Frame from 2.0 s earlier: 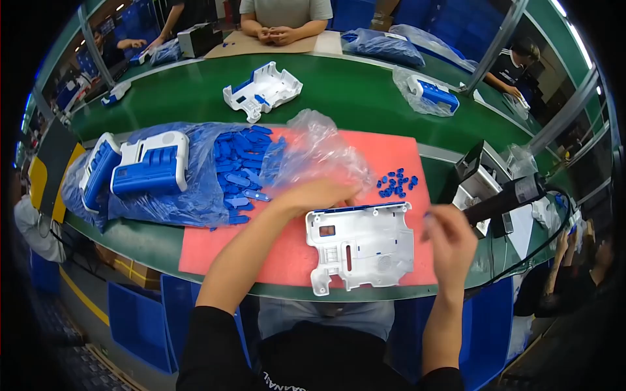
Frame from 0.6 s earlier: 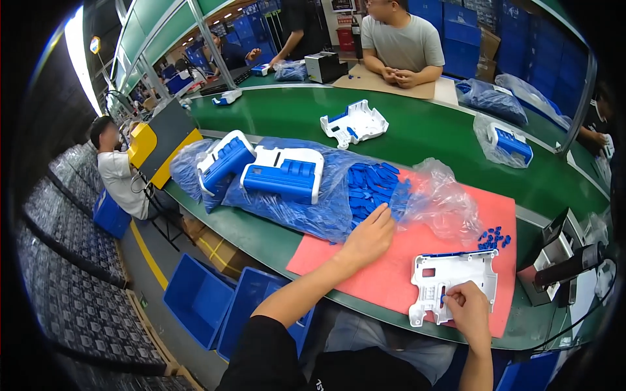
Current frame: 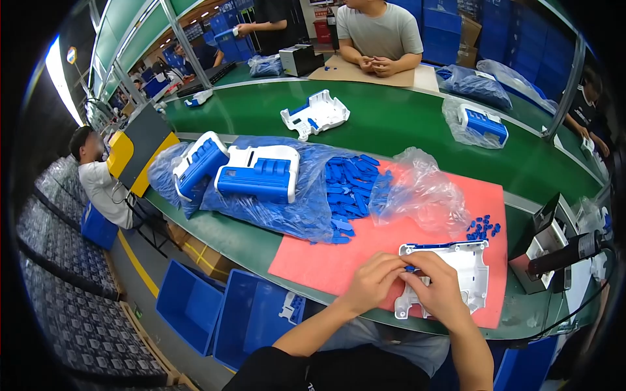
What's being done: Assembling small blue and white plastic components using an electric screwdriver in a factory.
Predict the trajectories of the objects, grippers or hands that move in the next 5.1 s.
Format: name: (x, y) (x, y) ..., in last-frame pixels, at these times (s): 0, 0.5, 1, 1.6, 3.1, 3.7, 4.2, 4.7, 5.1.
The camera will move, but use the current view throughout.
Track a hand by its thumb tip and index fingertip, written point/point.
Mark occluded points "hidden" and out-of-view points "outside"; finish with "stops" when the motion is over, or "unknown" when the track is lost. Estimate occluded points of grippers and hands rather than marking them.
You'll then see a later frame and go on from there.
black electric screwdriver: (565, 254) (565, 254) (565, 254) (565, 254) (517, 288) (505, 273) (507, 271) (497, 277) (590, 257)
long blue plastic strip: (410, 268) (452, 269) (429, 293) (435, 287) stops
left hand: (400, 271)/(402, 263) (410, 322)/(417, 303) (405, 319)/(420, 310) (418, 315)/(430, 298) (424, 316)/(431, 304) unknown
right hand: (404, 275)/(406, 258) (457, 269)/(458, 256) (432, 288)/(434, 278) (558, 277)/(575, 276) (499, 271)/(532, 251) (483, 254)/(509, 232) (489, 252)/(512, 231) (458, 265)/(483, 242) (589, 235)/(595, 238)

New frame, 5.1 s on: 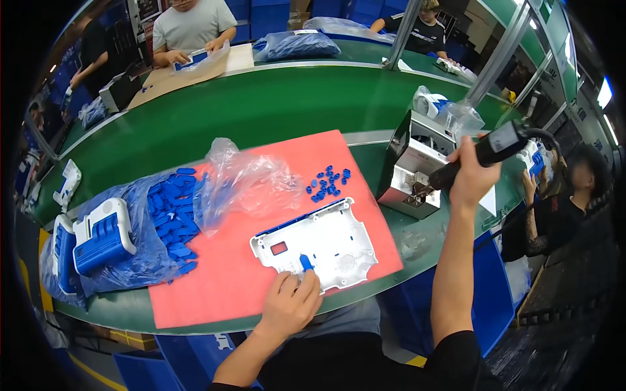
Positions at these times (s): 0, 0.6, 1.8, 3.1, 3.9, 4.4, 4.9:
black electric screwdriver: (479, 156) (384, 264) (465, 179) (371, 263) (468, 163) (400, 274) (370, 269)
right hand: (466, 136)/(476, 135) (364, 256)/(399, 210) (446, 163)/(459, 155) (345, 252)/(374, 220) (456, 144)/(468, 142) (378, 262)/(416, 218) (337, 260)/(374, 219)

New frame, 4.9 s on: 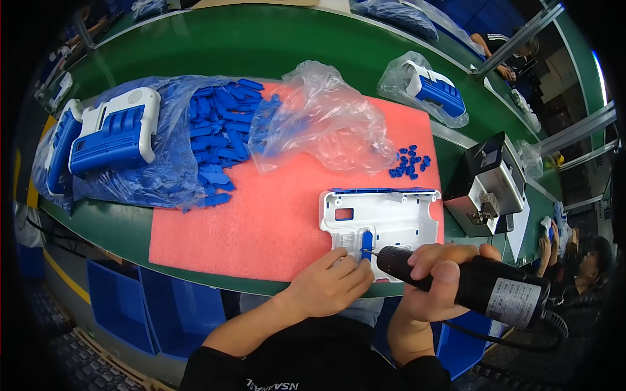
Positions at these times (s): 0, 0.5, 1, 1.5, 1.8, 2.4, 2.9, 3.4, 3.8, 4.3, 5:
white housing shell with blue panel: (379, 231) (381, 230) (377, 222) (377, 231) (379, 233) (380, 233) (381, 231) (371, 107) (362, 110) (498, 39) (403, 41)
white housing shell with blue panel: (434, 90) (434, 90) (434, 90) (434, 90) (434, 90) (434, 90) (434, 90) (434, 90) (434, 90) (434, 90) (255, 45)
black electric screwdriver: (465, 282) (466, 283) (466, 297) (543, 210) (524, 292) (442, 294) (502, 296) (521, 239) (517, 172) stops
clear plastic bag: (323, 119) (323, 119) (323, 119) (323, 119) (323, 119) (323, 119) (323, 119) (349, 142) (345, 132) (447, 21) (366, 24)
clear plastic bag: (413, 86) (413, 86) (413, 86) (413, 86) (413, 86) (413, 86) (413, 86) (413, 86) (413, 86) (413, 86) (224, 51)
long blue plastic strip: (367, 244) (368, 245) (363, 241) (362, 247) (364, 248) (366, 249) (365, 246) (350, 116) (342, 122) (487, 39) (392, 43)
left hand: (359, 283)/(367, 273) (360, 283)/(368, 273) (352, 285)/(361, 274) (354, 281)/(354, 260) (358, 288)/(356, 265) (358, 291)/(360, 267) (361, 281)/(364, 261) (335, 156)/(336, 147) (336, 152)/(341, 142) (435, 68)/(438, 66) (280, 74)/(301, 43)
right hand: (443, 264)/(485, 233) (445, 264)/(486, 233) (385, 263)/(423, 254) (540, 187)/(546, 191) (520, 269)/(540, 253) (437, 292)/(471, 270) (482, 275)/(501, 252) (491, 227)/(513, 224) (452, 260)/(479, 259) (433, 269)/(435, 266) (436, 268)/(434, 266)

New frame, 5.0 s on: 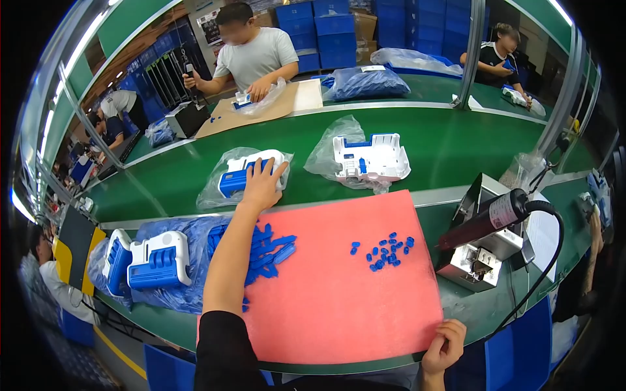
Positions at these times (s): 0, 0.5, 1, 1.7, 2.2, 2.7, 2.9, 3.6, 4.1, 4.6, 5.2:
white housing shell with blue panel: (250, 175) (234, 179) (178, 150) (271, 303) (324, 293) (374, 267) (398, 319) (347, 325) (345, 320) (350, 317) (351, 318)
clear plastic bag: (233, 179) (222, 181) (211, 159) (259, 305) (281, 269) (309, 254) (308, 245) stops
left hand: (279, 195)/(285, 163) (265, 187)/(265, 164) (198, 154)/(196, 128) (310, 301)/(313, 270) (337, 337)/(320, 311) (336, 310)/(320, 288) (329, 328)/(311, 303) (324, 347)/(319, 333) (317, 342)/(317, 332) (328, 356)/(323, 337) (328, 363)/(325, 343)
right hand: (443, 334)/(439, 333) (443, 333)/(440, 332) (447, 330)/(444, 329) (443, 323)/(439, 322) (354, 286)/(366, 257) (426, 297)/(453, 236) (434, 358)/(445, 346) (400, 355)/(398, 327) (404, 262)/(409, 250) (365, 335)/(363, 329) (352, 335)/(349, 327)

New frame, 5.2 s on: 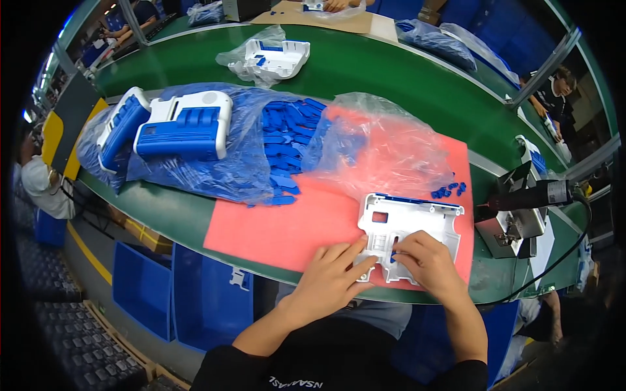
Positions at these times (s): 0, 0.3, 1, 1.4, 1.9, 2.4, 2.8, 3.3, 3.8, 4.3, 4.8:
white housing shell with blue panel: (409, 238) (405, 237) (405, 237) (406, 237) (408, 236) (407, 237) (406, 235) (415, 240) (413, 238) (411, 238) (422, 241)
black electric screwdriver: (528, 196) (528, 196) (528, 196) (528, 196) (528, 196) (531, 199) (554, 257) (548, 262) (495, 232) (481, 231) (562, 242)
long blue plastic strip: hidden hidden (412, 267) (408, 244) (402, 242) (413, 250) (411, 249) (414, 248) (404, 244) (403, 245) (418, 252)
left hand: (367, 285)/(373, 261) (288, 189)/(288, 174) (391, 292)/(406, 285) (373, 277)/(377, 259) (381, 284)/(386, 265) (368, 278)/(383, 262) (368, 274)/(376, 262) (384, 283)/(391, 267) stops
right hand: (397, 258)/(399, 248) (423, 243)/(428, 241) (405, 276)/(394, 255) (406, 252)/(404, 238) (400, 248)/(404, 231) (524, 210)/(540, 190) (552, 245)/(555, 236) (552, 245)/(562, 234) (487, 216)/(505, 189) (452, 212)/(474, 196) (560, 219)/(564, 212)

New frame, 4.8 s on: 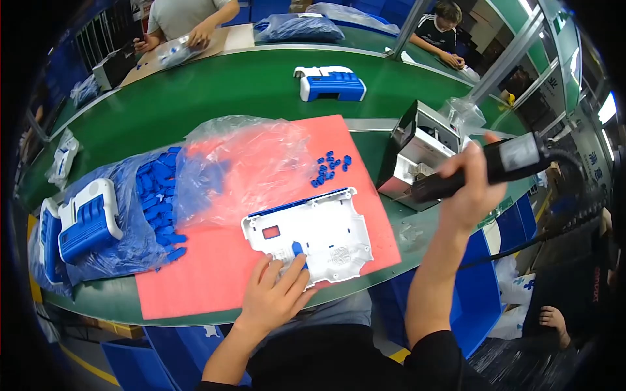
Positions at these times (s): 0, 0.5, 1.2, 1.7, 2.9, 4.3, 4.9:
white housing shell with blue panel: (309, 239) (307, 240) (297, 240) (296, 235) (303, 239) (305, 242) (293, 237)
white housing shell with blue panel: (331, 84) (331, 84) (331, 84) (331, 84) (266, 114) (255, 156) (255, 156)
black electric screwdriver: (481, 168) (463, 221) (362, 254) (369, 269) (420, 242) (317, 259) (374, 227)
long blue plastic strip: (299, 255) (295, 254) (287, 254) (286, 252) (296, 252) (302, 259) (299, 257)
left hand: (306, 288)/(302, 273) (310, 289)/(306, 275) (303, 287)/(306, 275) (312, 289)/(306, 272) (241, 134)/(253, 95) (304, 301)/(298, 281) (296, 298)/(290, 275)
right hand: (464, 144)/(471, 134) (458, 199)/(479, 178) (356, 243)/(390, 200) (324, 254)/(353, 239) (393, 228)/(422, 181) (329, 251)/(364, 206) (336, 227)/(353, 199)

